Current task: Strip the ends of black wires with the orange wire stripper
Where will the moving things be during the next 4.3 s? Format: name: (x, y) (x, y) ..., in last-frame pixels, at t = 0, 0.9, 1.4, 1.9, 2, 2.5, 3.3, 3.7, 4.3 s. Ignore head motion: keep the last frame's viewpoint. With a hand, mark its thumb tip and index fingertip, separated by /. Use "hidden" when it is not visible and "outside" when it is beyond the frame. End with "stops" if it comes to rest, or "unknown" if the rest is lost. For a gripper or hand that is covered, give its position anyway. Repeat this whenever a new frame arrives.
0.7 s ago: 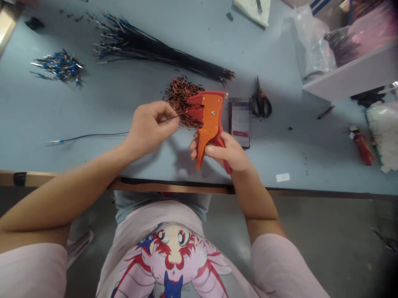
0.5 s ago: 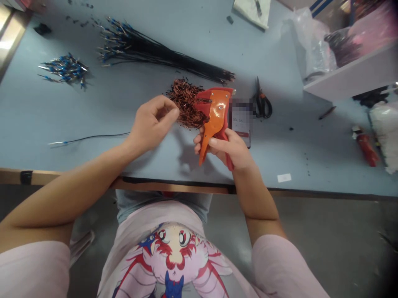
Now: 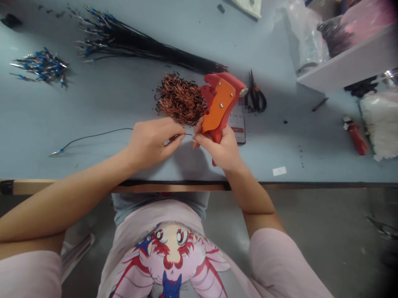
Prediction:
orange and red wire stripper: (219, 110) (203, 124) (200, 126) (199, 126) (198, 126) (215, 113) (179, 150) stops
single black wire with blue connector: (123, 128) (108, 131) (107, 130) (108, 133) (109, 133) (97, 130) (122, 124) (94, 117) (126, 122)
left hand: (181, 135)/(183, 137) (167, 111)/(170, 116) (167, 112)/(170, 116) (166, 115)/(168, 121) (166, 116)/(167, 122) (155, 99)/(157, 105) (181, 132)/(182, 135) (150, 101)/(148, 103) (177, 131)/(177, 135)
right hand: (192, 135)/(200, 127) (193, 151)/(188, 141) (192, 151)/(188, 145) (188, 144)/(194, 150) (187, 143)/(196, 151) (214, 129)/(199, 128) (190, 138)/(191, 138) (204, 126)/(197, 121) (191, 131)/(188, 134)

